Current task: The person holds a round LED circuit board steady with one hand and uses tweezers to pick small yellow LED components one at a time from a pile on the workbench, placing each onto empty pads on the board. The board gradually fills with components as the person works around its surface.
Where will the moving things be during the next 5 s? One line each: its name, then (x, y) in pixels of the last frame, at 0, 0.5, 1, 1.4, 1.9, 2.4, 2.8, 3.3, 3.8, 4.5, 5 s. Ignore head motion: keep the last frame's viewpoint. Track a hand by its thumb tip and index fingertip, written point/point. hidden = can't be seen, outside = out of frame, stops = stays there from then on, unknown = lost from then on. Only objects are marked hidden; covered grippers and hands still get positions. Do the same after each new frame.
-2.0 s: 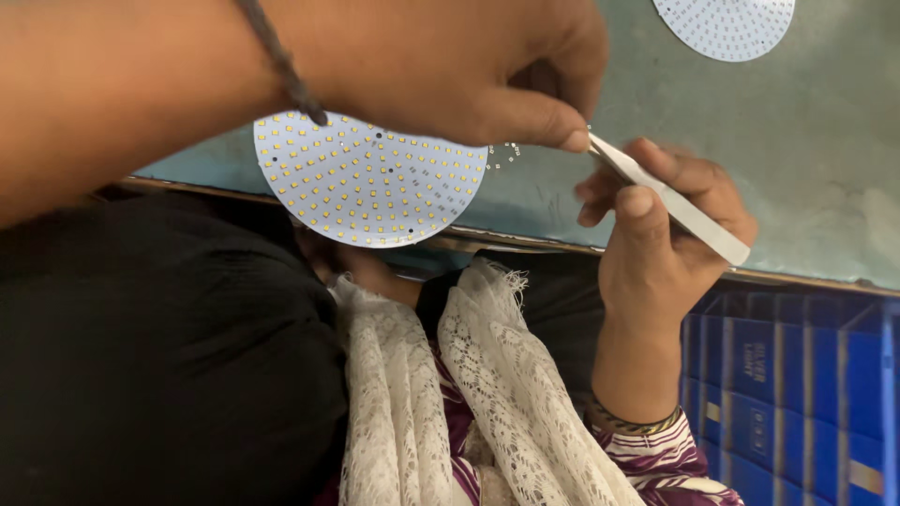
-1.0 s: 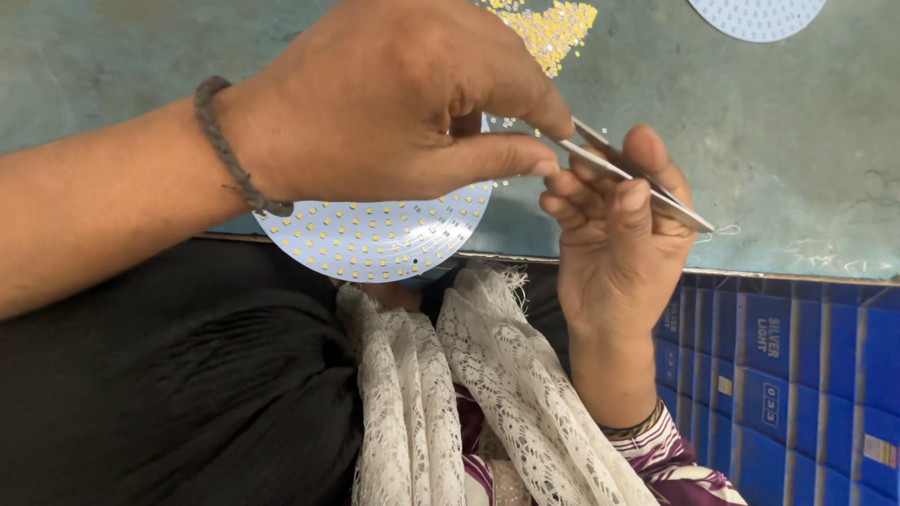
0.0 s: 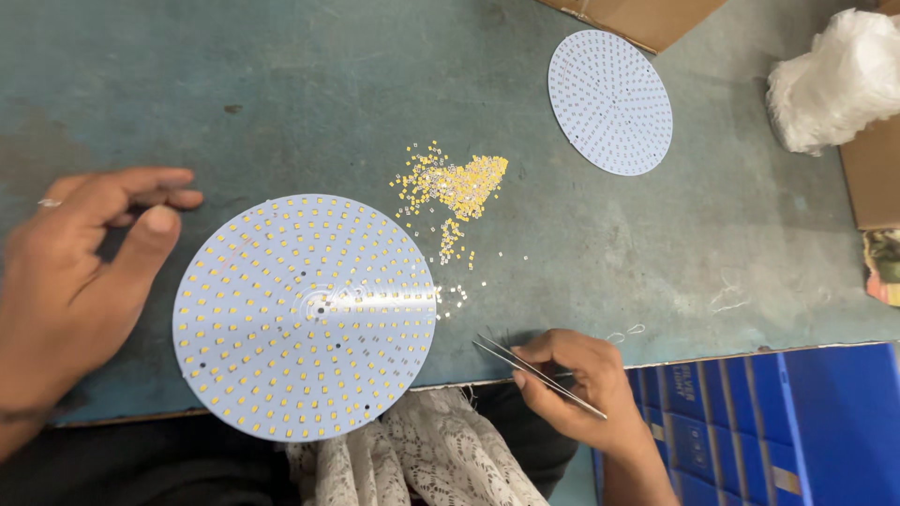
metal tweezers: (541, 377) (559, 317) (551, 344) (481, 377) (532, 330) (538, 313) (540, 312) (452, 388) (507, 358) (524, 324) (521, 316)
left hand: (183, 212)/(185, 175) (202, 276)/(200, 216) (209, 251)/(210, 203) (230, 239)/(222, 200) (221, 253)/(220, 206) (213, 260)/(206, 212) (216, 257)/(209, 213) (226, 244)/(219, 202) (221, 251)/(215, 208) (217, 256)/(208, 210) (223, 258)/(216, 214)
right hand: (523, 369)/(533, 360) (536, 307)/(539, 301) (514, 328)/(521, 325) (451, 369)/(474, 367) (499, 319)/(504, 312) (516, 302)/(522, 291) (516, 301)/(521, 290) (424, 379)/(445, 373) (477, 340)/(484, 331) (501, 310)/(506, 299) (500, 309)/(506, 295)

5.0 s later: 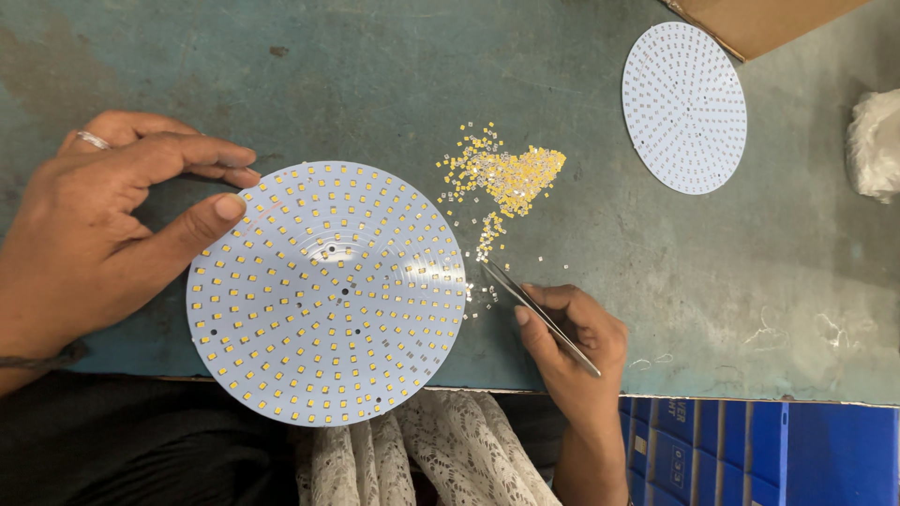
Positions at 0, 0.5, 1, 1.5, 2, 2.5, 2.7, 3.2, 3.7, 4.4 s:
metal tweezers: (543, 319) (460, 411) (483, 402) (544, 314) (551, 310) (522, 391) (488, 408) (500, 401) (566, 327) (555, 376)
round board filled with yellow LEDs: (326, 292) (342, 282) (337, 286) (323, 296) (324, 295) (337, 284) (339, 281) (337, 280) (323, 294) (328, 292)
left hand: (249, 214)/(247, 164) (262, 198)/(257, 150) (255, 202)/(254, 155) (242, 213)/(238, 162) (245, 217)/(238, 164) (253, 202)/(251, 159) (265, 196)/(256, 152) (261, 195)/(255, 156) (250, 214)/(243, 164) (240, 215)/(232, 169)
right hand: (522, 308)/(530, 295) (436, 387)/(456, 388) (459, 362)/(478, 362) (526, 296)/(535, 292) (534, 291)/(541, 287) (493, 352)/(507, 359) (461, 387)/(484, 393) (471, 385)/(492, 385) (545, 310)/(552, 304) (541, 361)/(547, 356)

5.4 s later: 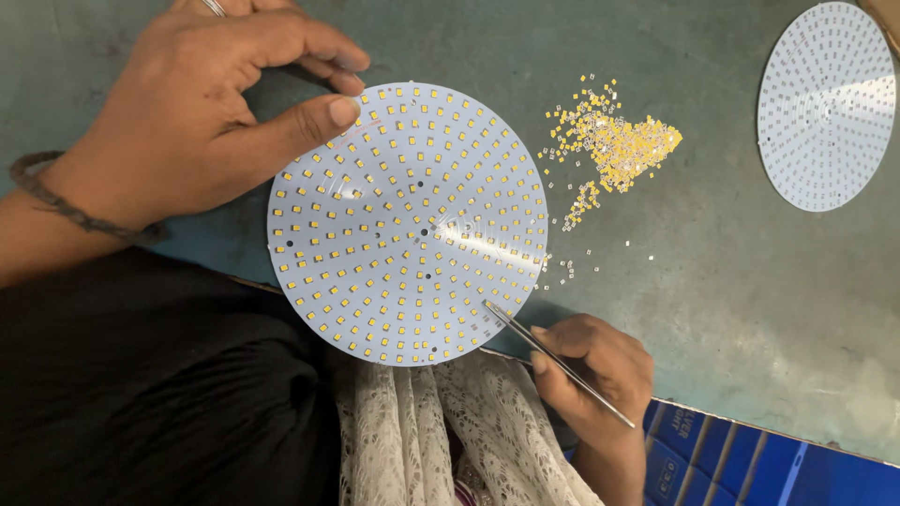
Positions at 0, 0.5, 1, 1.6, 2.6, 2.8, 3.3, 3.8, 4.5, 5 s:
metal tweezers: (560, 364) (618, 341) (612, 330) (598, 326) (597, 352) (573, 376) (543, 392) (615, 309) (615, 296) (622, 310)
round board filled with yellow LEDs: (408, 225) (398, 227) (397, 228) (395, 230) (402, 225) (403, 225) (403, 224) (392, 233) (386, 236) (396, 232)
left hand: (349, 112)/(347, 70) (340, 124)/(343, 76) (338, 127)/(339, 76) (339, 131)/(339, 81) (342, 120)/(344, 73) (348, 118)/(344, 74) (344, 116)/(340, 71) (336, 128)/(338, 74) (328, 135)/(328, 78) (337, 131)/(337, 81)
right hand: (530, 349)/(554, 347) (585, 319)/(598, 317) (588, 305)/(598, 301) (575, 309)/(590, 298) (566, 330)/(581, 328) (540, 356)/(562, 359) (515, 366)/(541, 369) (599, 289)/(606, 280) (596, 275)/(604, 264) (593, 290)/(599, 284)

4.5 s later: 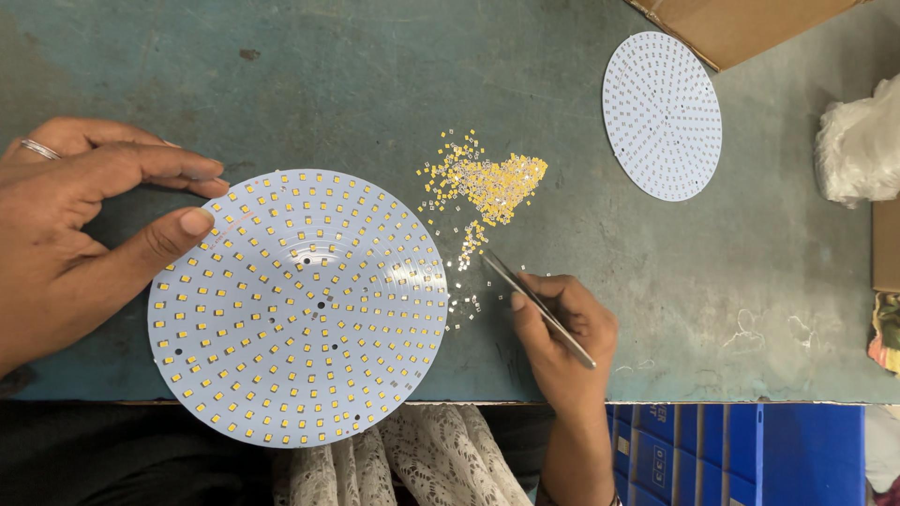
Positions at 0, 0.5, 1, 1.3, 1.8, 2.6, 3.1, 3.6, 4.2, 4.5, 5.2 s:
metal tweezers: (540, 309) (547, 322) (513, 418) (513, 413) (595, 140) (550, 395) (544, 384) (463, 444) (469, 432) (527, 379) (509, 380)
round board filled with yellow LEDs: (298, 308) (307, 302) (314, 290) (314, 291) (300, 303) (295, 299) (298, 297) (315, 287) (317, 284) (315, 281) (305, 288)
left hand: (214, 226)/(208, 172) (222, 222)/(214, 175) (222, 206)/(213, 168) (223, 209)/(217, 171) (221, 217)/(220, 171) (209, 215)/(206, 165) (215, 210)/(208, 159) (217, 201)/(210, 161) (221, 198)/(217, 162) (221, 194)/(216, 155) (214, 200)/(206, 167)
right hand: (518, 294)/(524, 282) (517, 309)/(523, 302) (478, 401)/(501, 395) (483, 395)/(507, 393) (588, 130)/(572, 135) (524, 372)/(536, 371) (522, 362)/(534, 359) (441, 417)/(458, 417) (445, 411)/(466, 408) (502, 361)/(513, 361) (485, 363)/(501, 359)

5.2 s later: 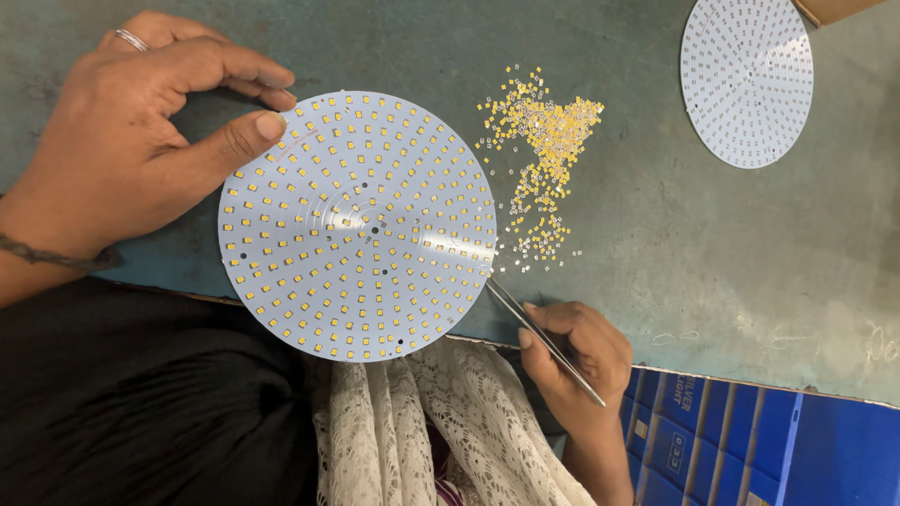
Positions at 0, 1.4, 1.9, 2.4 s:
metal tweezers: (546, 342) (546, 372) (519, 382) (590, 363)
left hand: (280, 127)/(274, 94) (279, 130)/(272, 93) (278, 130)/(270, 94) (248, 92)/(244, 37)
right hand: (523, 323)/(540, 320) (517, 344)/(533, 346) (486, 362)/(509, 359) (584, 362)/(568, 345)

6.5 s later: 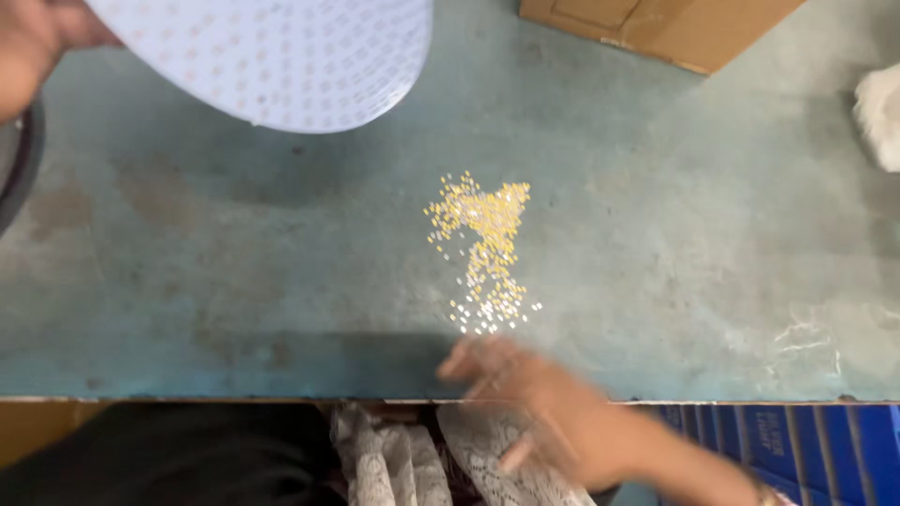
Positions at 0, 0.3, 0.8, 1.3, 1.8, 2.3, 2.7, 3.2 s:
metal tweezers: hidden (462, 312) (416, 165) (459, 379) (700, 149) (612, 186) (721, 212) (758, 184)
round board with empty pads: (274, 42) (220, 19) outside (225, 67) (332, 184) (347, 239) (363, 289) (408, 313)
pile of yellow LED components: (488, 228) (500, 225) (506, 215) (600, 235) (600, 235) (603, 235) (603, 249) (603, 249)
left hand: outside (53, 7)/(98, 13) outside/(14, 46) (129, 123)/(162, 118) (226, 147)/(255, 142) (249, 177)/(274, 167) (256, 204)/(296, 227) (265, 244)/(271, 213)
right hand: (522, 429)/(500, 381) (433, 354)/(428, 288) (377, 187)/(407, 135) (446, 427)/(432, 362) (709, 147)/(664, 132) (601, 169)/(558, 191) (714, 185)/(688, 178) (796, 180)/(762, 167)

